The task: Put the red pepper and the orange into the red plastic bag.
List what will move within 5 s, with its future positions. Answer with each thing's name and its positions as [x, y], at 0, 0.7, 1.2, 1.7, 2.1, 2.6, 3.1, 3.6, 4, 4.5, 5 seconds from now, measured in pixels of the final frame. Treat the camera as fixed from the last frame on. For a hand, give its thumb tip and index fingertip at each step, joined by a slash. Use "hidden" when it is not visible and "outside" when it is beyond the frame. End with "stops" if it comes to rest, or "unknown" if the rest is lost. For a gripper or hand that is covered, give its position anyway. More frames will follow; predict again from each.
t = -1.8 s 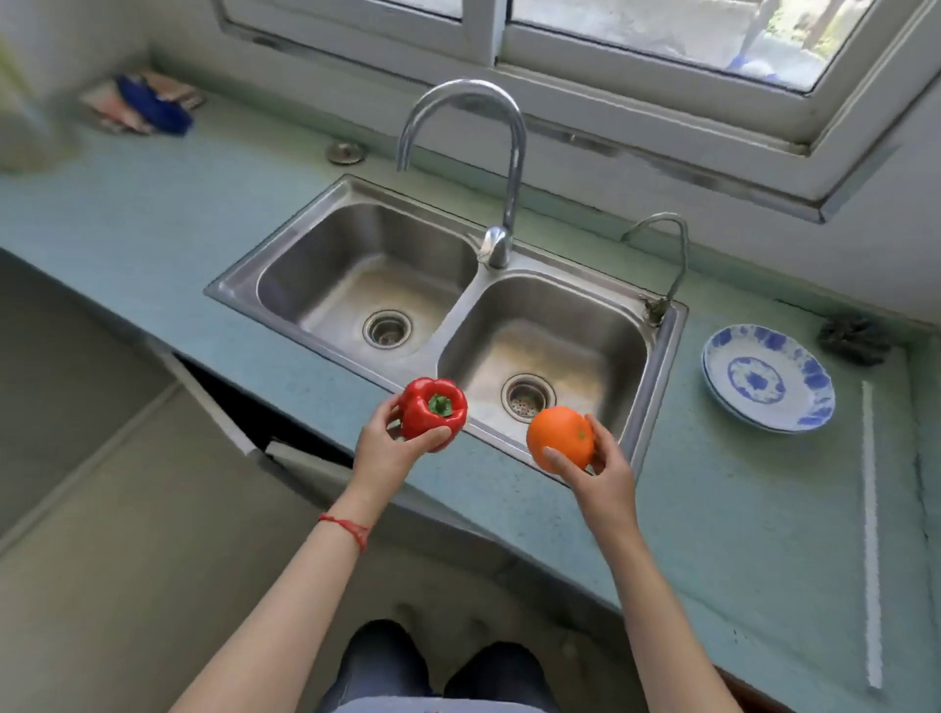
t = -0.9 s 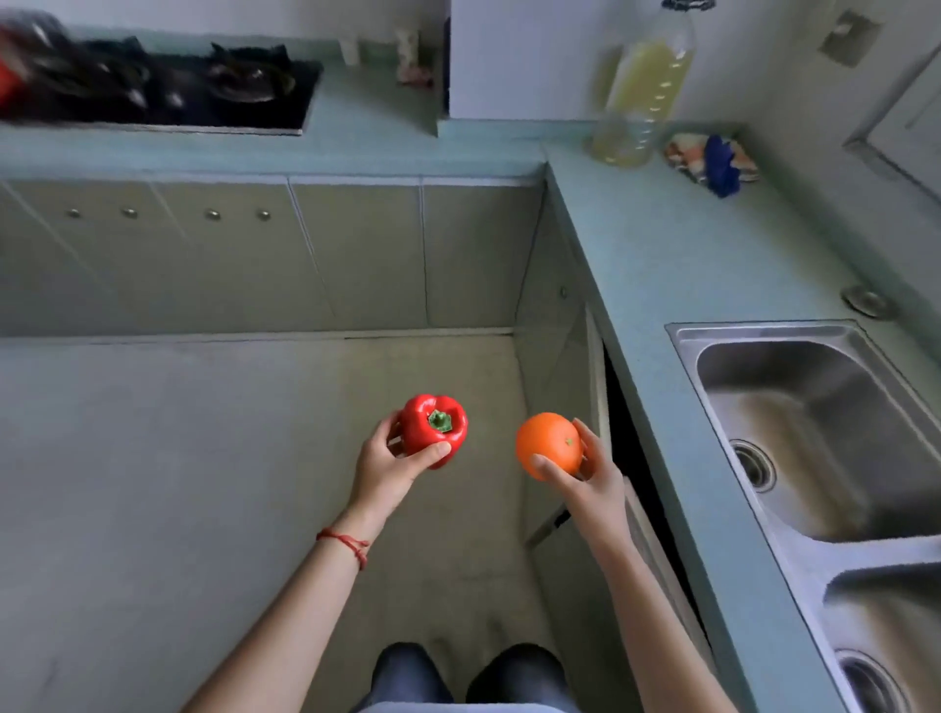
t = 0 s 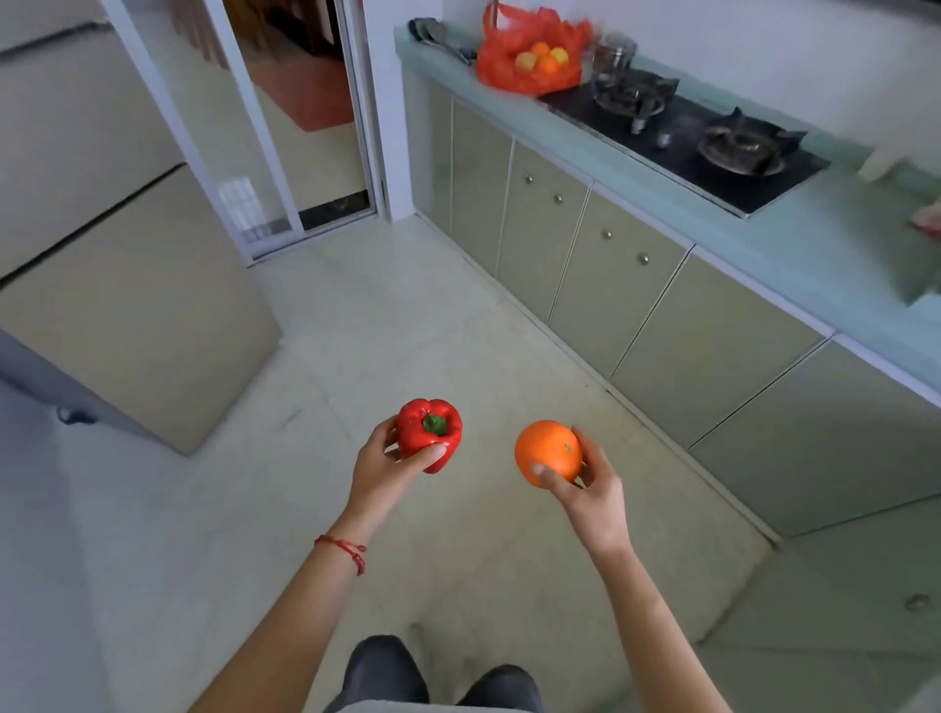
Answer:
red bell pepper: [429, 431] [398, 267] [422, 192] [447, 123] [456, 83] [484, 51] [517, 44] [522, 61] [525, 70] [523, 63] [522, 58]
orange: [547, 453] [482, 280] [489, 199] [505, 131] [502, 89] [519, 57] [539, 53] [540, 72] [540, 81] stops
left hand: [447, 444]/[415, 412] [407, 265]/[386, 253] [429, 189]/[412, 182] [454, 118]/[439, 116] [459, 78]/[450, 75] [486, 48]/[480, 43] [520, 37]/[513, 39] [530, 45]/[523, 65] [530, 62]/[527, 69] [528, 51]/[526, 61] [523, 52]/[523, 50]
right hand: [533, 467]/[564, 424] [468, 275]/[498, 257] [479, 192]/[501, 182] [497, 122]/[515, 116] [495, 80]/[513, 76] [511, 49]/[529, 48] [532, 40]/[551, 45] [533, 56]/[553, 64] [531, 66]/[553, 73] [534, 61]/[555, 65] [537, 54]/[555, 58]

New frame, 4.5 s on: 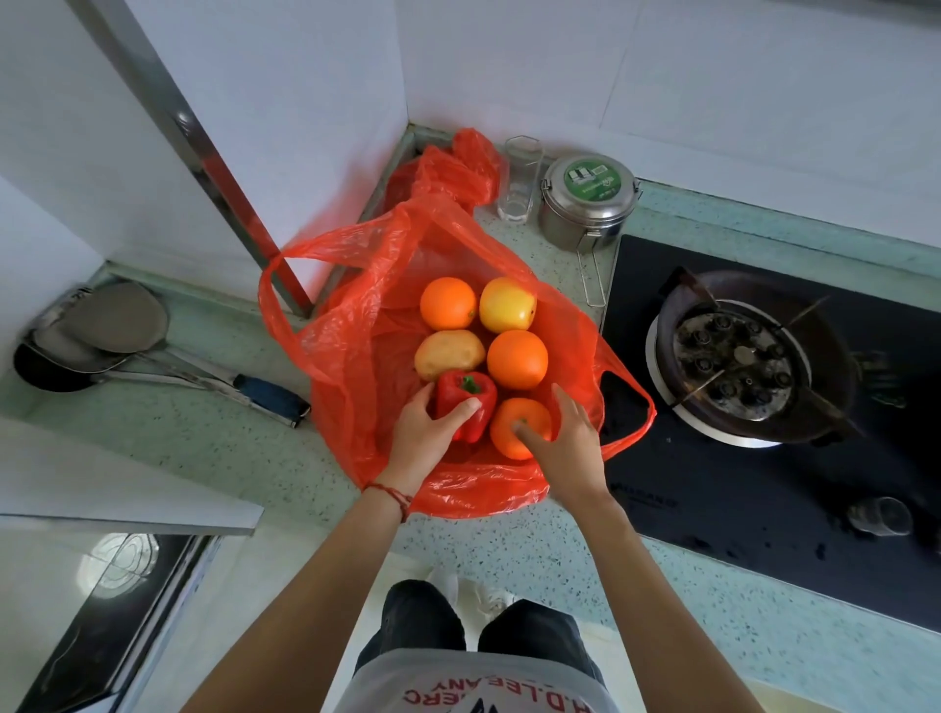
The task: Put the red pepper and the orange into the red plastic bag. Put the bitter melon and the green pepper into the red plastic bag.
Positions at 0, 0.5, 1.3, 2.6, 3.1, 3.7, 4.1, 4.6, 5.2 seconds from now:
left hand: [482, 398]/[464, 385] [480, 423]/[453, 380] [671, 559]/[657, 492] outside outside unknown
right hand: [512, 418]/[555, 378] [535, 430]/[572, 398] [780, 656]/[851, 645] outside unknown

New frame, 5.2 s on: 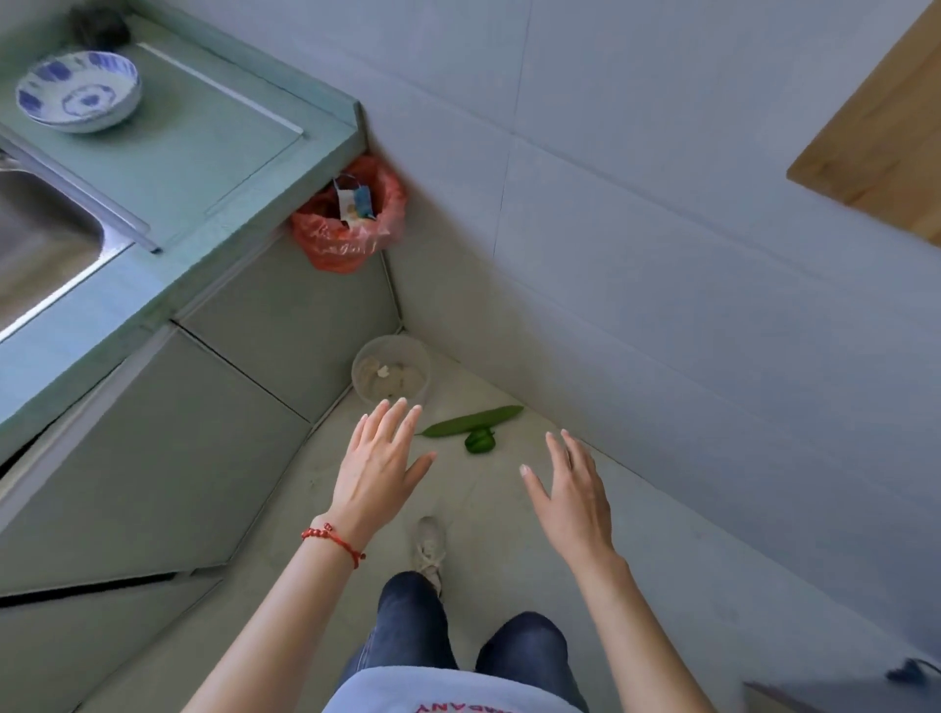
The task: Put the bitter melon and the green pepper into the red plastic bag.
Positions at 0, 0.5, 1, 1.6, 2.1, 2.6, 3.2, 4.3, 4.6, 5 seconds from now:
long green bitter melon: [472, 420] [472, 420] [472, 420] [472, 420] [476, 420] [470, 420] [461, 423] [332, 299] [269, 281] [178, 333]
green bell pepper: [479, 441] [479, 441] [479, 441] [479, 441] [479, 440] [489, 440] [495, 449] [453, 323] [406, 278] [323, 250]
left hand: [432, 458]/[411, 415] [453, 391]/[436, 369] [460, 407]/[450, 390] [464, 423]/[464, 409] [461, 431]/[458, 418] [461, 430]/[456, 423] [449, 440]/[444, 429] [329, 348]/[320, 328] [284, 331]/[268, 314] [237, 370]/[207, 363]
right hand: [525, 463]/[550, 428] [518, 406]/[540, 388] [499, 422]/[512, 416] [484, 441]/[498, 438] [477, 434]/[494, 436] [485, 436]/[501, 435] [490, 445]/[511, 442] [442, 324]/[470, 305] [397, 280]/[416, 252] [322, 251]/[318, 218]

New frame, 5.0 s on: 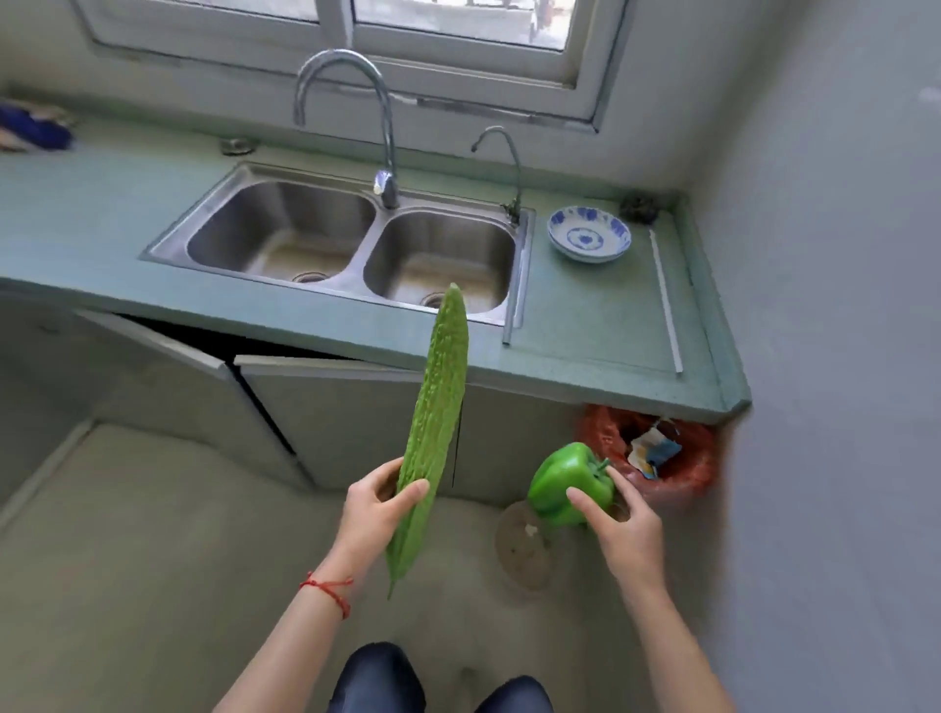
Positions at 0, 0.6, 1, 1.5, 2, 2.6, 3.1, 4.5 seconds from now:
long green bitter melon: [434, 426] outside outside hidden hidden hidden hidden hidden
green bell pepper: [570, 484] [166, 596] outside outside hidden hidden hidden hidden
left hand: [425, 484]/[421, 458] outside outside outside unknown
right hand: [565, 492]/[597, 461] [224, 576]/[247, 507] outside outside outside unknown

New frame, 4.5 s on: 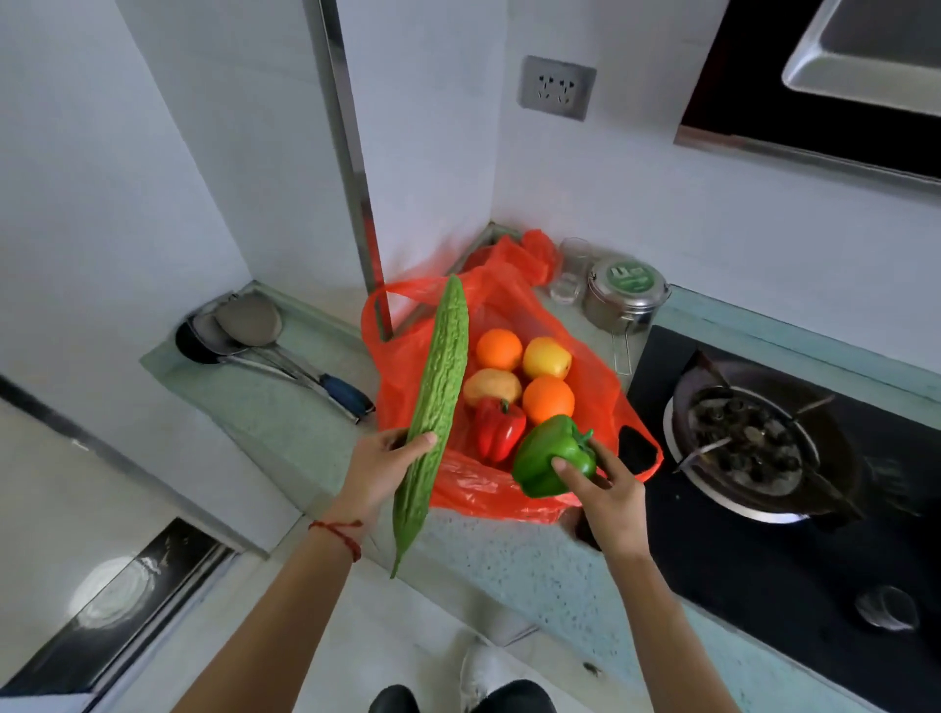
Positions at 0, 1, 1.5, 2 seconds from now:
long green bitter melon: [434, 416] [454, 358] stops
green bell pepper: [553, 456] [551, 378] [539, 369] [519, 366]
left hand: [435, 433]/[435, 443] [460, 367]/[441, 372] [458, 373]/[451, 383] [447, 358]/[444, 354]
right hand: [552, 457]/[580, 432] [548, 371]/[573, 367] [533, 363]/[561, 357] [513, 356]/[551, 351]

